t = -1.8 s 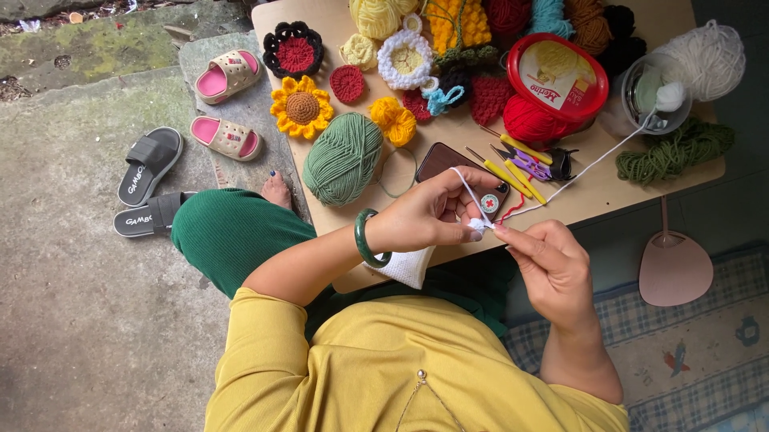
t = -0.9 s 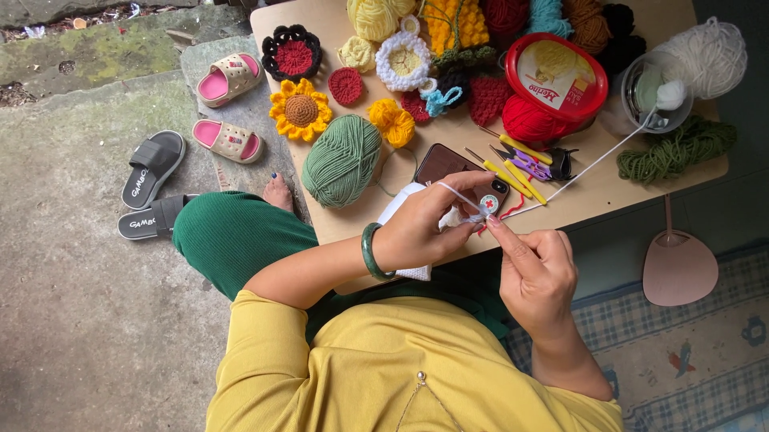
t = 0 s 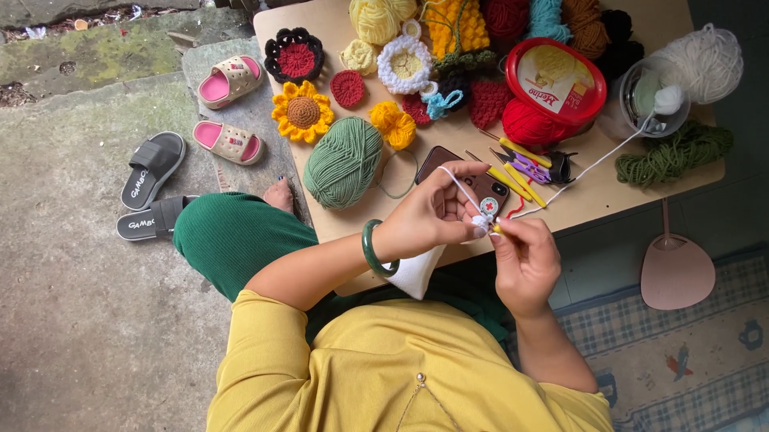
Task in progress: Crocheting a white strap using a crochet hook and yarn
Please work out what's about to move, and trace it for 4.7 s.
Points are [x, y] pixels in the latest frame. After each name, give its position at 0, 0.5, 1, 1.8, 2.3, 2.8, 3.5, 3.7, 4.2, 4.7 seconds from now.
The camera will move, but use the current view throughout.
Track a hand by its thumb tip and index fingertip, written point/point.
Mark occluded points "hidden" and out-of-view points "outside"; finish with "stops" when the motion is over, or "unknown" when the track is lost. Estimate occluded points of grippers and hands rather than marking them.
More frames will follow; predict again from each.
white crocheted piece: [415, 266] [407, 268] [396, 219] [408, 268] [409, 268] [408, 268] [406, 266] [406, 268] [395, 214] [420, 274]
left hand: [482, 232]/[483, 165] [476, 228]/[484, 167] [476, 231]/[495, 179] [476, 236]/[495, 188] [477, 240]/[497, 193] [474, 243]/[495, 193] [475, 240]/[488, 192] [473, 236]/[488, 188] [474, 223]/[495, 192] [484, 236]/[486, 181]
right hand: [494, 231]/[501, 220] [507, 234]/[501, 232] [491, 235]/[486, 211] [508, 236]/[504, 232] [512, 239]/[509, 233] [513, 245]/[512, 239] [507, 246]/[489, 231] [510, 246]/[485, 230] [508, 243]/[485, 224] [497, 249]/[486, 226]

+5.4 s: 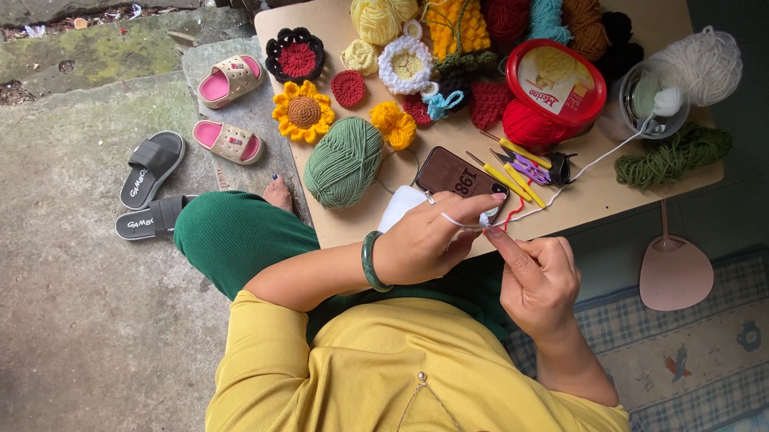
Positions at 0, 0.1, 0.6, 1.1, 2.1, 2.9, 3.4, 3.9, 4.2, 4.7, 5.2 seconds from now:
white crocheted piece: [400, 208] [400, 208] [403, 207] [405, 207] [409, 272] [406, 282] [399, 273] [401, 273] [400, 273] [404, 269] [391, 217]
yellow-handled crochet hook: [490, 229] [490, 229] [491, 224] [492, 242] [500, 237] [503, 231] [504, 232] [508, 239] [506, 239] [494, 231] [523, 251]
left hand: [472, 227]/[498, 191] [471, 229]/[499, 191] [474, 226]/[498, 190] [481, 222]/[490, 174] [481, 238]/[493, 190] [481, 237]/[500, 186] [475, 233]/[498, 193] [475, 238]/[498, 200] [474, 238]/[497, 200] [480, 247]/[498, 200] [472, 237]/[501, 196]
right hand: [508, 247]/[487, 231] [509, 247]/[486, 229] [500, 242]/[490, 224] [493, 243]/[490, 221] [500, 242]/[491, 221] [500, 235]/[503, 214] [509, 234]/[505, 227] [514, 244]/[512, 236] [513, 246]/[509, 239] [502, 245]/[492, 231] [515, 251]/[487, 239]

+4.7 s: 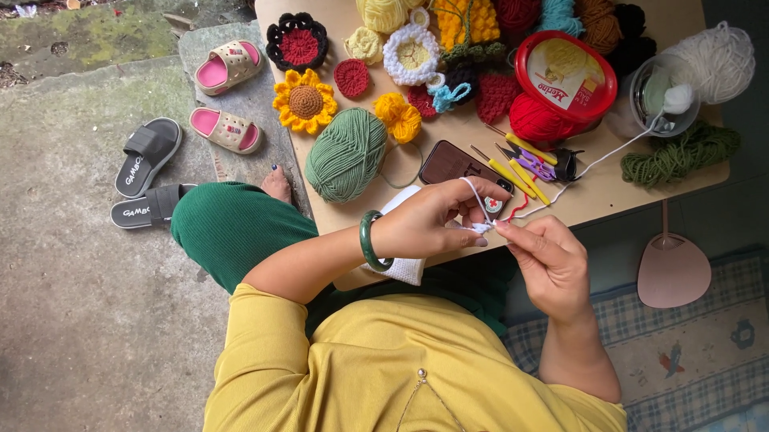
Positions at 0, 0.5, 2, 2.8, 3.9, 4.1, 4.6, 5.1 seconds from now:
white crocheted piece: [406, 264] [394, 211] [414, 267] [400, 216] [405, 269] [402, 269] [400, 269] [429, 264]
yellow-handled crochet hook: [499, 227] [528, 248] [501, 224] [498, 233] [510, 230] [510, 237] [512, 242] [509, 235]
left hand: [484, 242]/[504, 195] [477, 233]/[508, 191] [482, 228]/[495, 169] [478, 231]/[503, 181] [481, 242]/[505, 197] [478, 241]/[506, 197] [474, 242]/[504, 201] [490, 233]/[510, 190]
right hand: [507, 241]/[497, 227] [519, 247]/[492, 235] [496, 226]/[503, 215] [496, 235]/[490, 212] [514, 235]/[512, 232] [514, 241]/[510, 234] [520, 245]/[518, 242] [483, 234]/[488, 211]

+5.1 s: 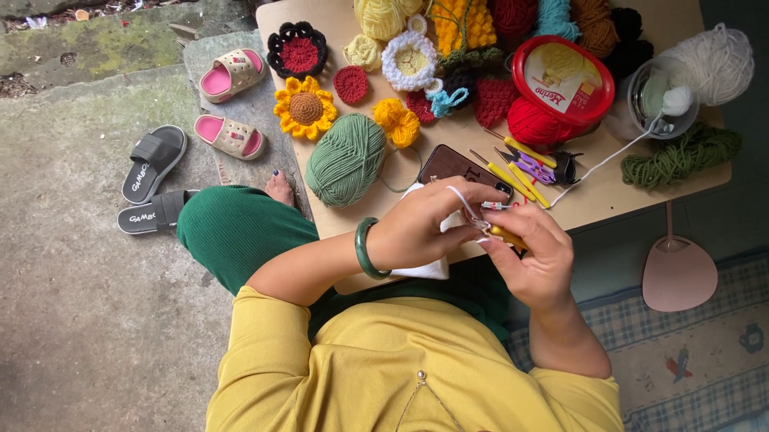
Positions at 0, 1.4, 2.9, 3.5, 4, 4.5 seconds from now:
white crocheted piece: [427, 264] [445, 240] [419, 226] [424, 234] stops
yellow-handled crochet hook: [506, 235] [485, 176] [477, 204] [517, 231] stops
left hand: [487, 233]/[506, 190] [462, 190]/[468, 161] [453, 198]/[455, 195] [458, 212]/[457, 205] stops
right hand: [481, 234]/[486, 211] [477, 184]/[490, 167] [493, 218]/[476, 204] [514, 231]/[480, 221] [510, 228]/[480, 214] [506, 226]/[479, 213]

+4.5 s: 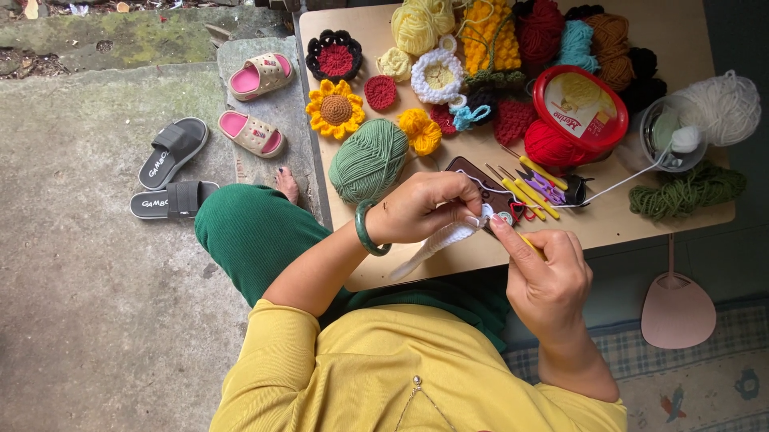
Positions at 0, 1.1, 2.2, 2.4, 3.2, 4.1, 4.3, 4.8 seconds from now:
white crocheted piece: [442, 241] [447, 245] [450, 240] [450, 240] [450, 242] [451, 235] [455, 233] [458, 237]
yellow-handled crochet hook: [526, 242] [499, 224] [506, 222] [506, 222] [504, 226] [511, 211] [506, 219] [507, 223]
left hand: [476, 219]/[476, 212] [479, 218]/[478, 221] [483, 214]/[482, 211] [483, 209]/[483, 207] [484, 217]/[482, 214] [486, 199]/[488, 197] [486, 205]/[488, 203] [489, 212]/[487, 210]
right hand: [518, 239]/[493, 224] [508, 241]/[497, 221] [512, 242]/[506, 221] [513, 243]/[509, 219] [519, 245]/[503, 229] [517, 233]/[508, 213] [518, 239]/[505, 222] [531, 241]/[506, 225]

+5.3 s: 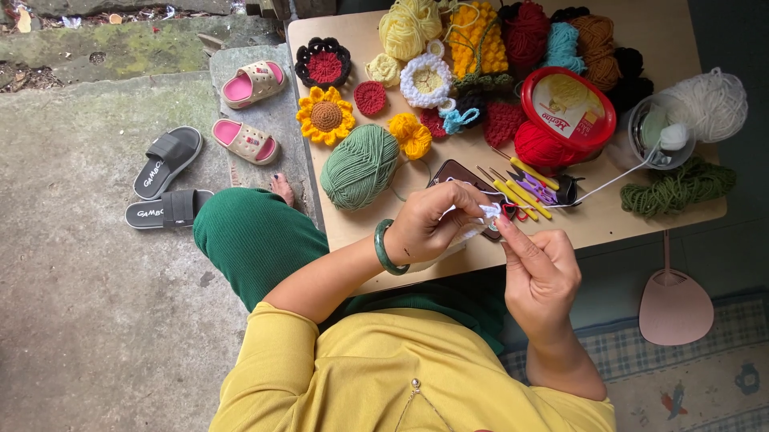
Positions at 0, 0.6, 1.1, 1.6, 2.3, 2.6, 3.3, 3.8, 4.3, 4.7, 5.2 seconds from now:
white crocheted piece: [457, 240] [456, 240] [460, 244] [464, 245] [474, 242] [465, 239] [460, 244] [467, 237] [463, 252] [457, 245] [454, 242]
yellow-handled crochet hook: [501, 221] [501, 223] [508, 234] [512, 254] [530, 251] [514, 239] [523, 227] [521, 242] [520, 231] [529, 235] [526, 241]
left hand: [482, 216]/[480, 215] [483, 216]/[479, 215] [488, 218]/[485, 214] [480, 223]/[503, 210] [501, 258]/[518, 216] [501, 231]/[521, 206] [489, 214]/[500, 170] [491, 221]/[505, 189] [503, 227]/[510, 184] [494, 227]/[506, 191] [488, 220]/[502, 189]
right hand: [505, 238]/[496, 221] [498, 238]/[496, 219] [499, 236]/[506, 210] [504, 259]/[507, 237] [514, 248]/[522, 232] [512, 244]/[514, 216] [518, 227]/[522, 222] [518, 250]/[527, 238] [521, 238]/[530, 230] [525, 234]/[532, 234] [523, 241]/[526, 240]

